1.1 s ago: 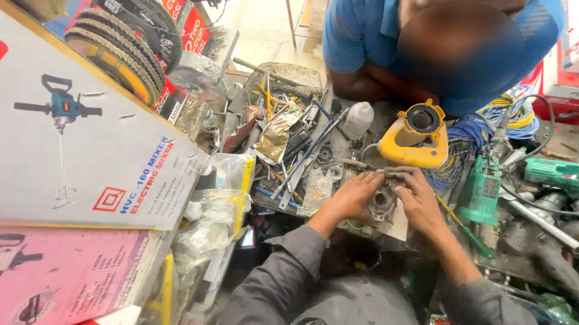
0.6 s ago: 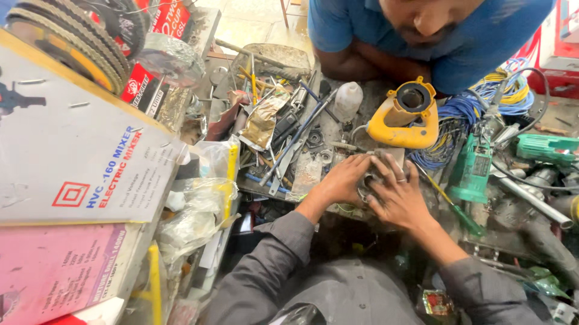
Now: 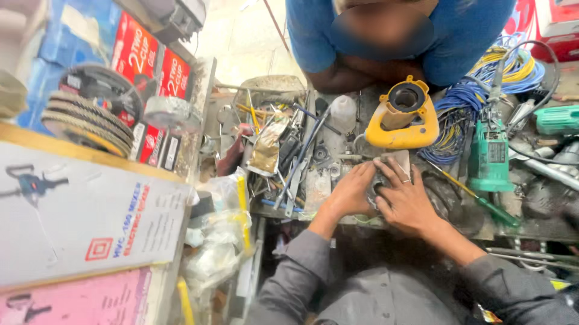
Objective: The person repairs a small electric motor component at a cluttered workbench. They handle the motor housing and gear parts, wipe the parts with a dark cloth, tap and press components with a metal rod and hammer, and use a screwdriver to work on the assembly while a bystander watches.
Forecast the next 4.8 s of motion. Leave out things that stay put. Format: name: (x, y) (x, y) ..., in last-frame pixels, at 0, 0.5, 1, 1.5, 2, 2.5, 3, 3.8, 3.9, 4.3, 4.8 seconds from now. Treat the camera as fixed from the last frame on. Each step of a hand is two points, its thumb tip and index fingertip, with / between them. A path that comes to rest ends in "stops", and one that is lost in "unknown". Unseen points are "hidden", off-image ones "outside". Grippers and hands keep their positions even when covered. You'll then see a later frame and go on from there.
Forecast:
round grey metal gear housing: (377, 188) (379, 184) (382, 183) (385, 183) (384, 183) (383, 183) (384, 182) (386, 178) stops
left hand: (373, 210)/(376, 165) (374, 203)/(378, 162) (375, 207)/(380, 162) (378, 208)/(382, 162) (378, 203)/(382, 160) (377, 198)/(382, 160) (378, 201)/(382, 160) (380, 197)/(385, 158) (381, 201)/(384, 159) (382, 205)/(385, 159) (382, 209)/(386, 159)
right hand: (378, 200)/(380, 193) (379, 203)/(381, 195) (382, 200)/(379, 192) (385, 199)/(388, 187) (384, 203)/(386, 192) (380, 200)/(386, 190) (383, 200)/(388, 188) (384, 197)/(388, 188) (384, 196)/(387, 186) (387, 199)/(389, 195) (390, 196)/(390, 191)

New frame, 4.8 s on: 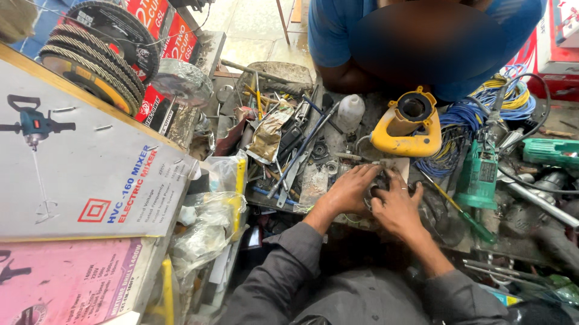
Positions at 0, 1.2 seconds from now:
right hand: (376, 201)/(376, 196) (377, 202)/(383, 184)

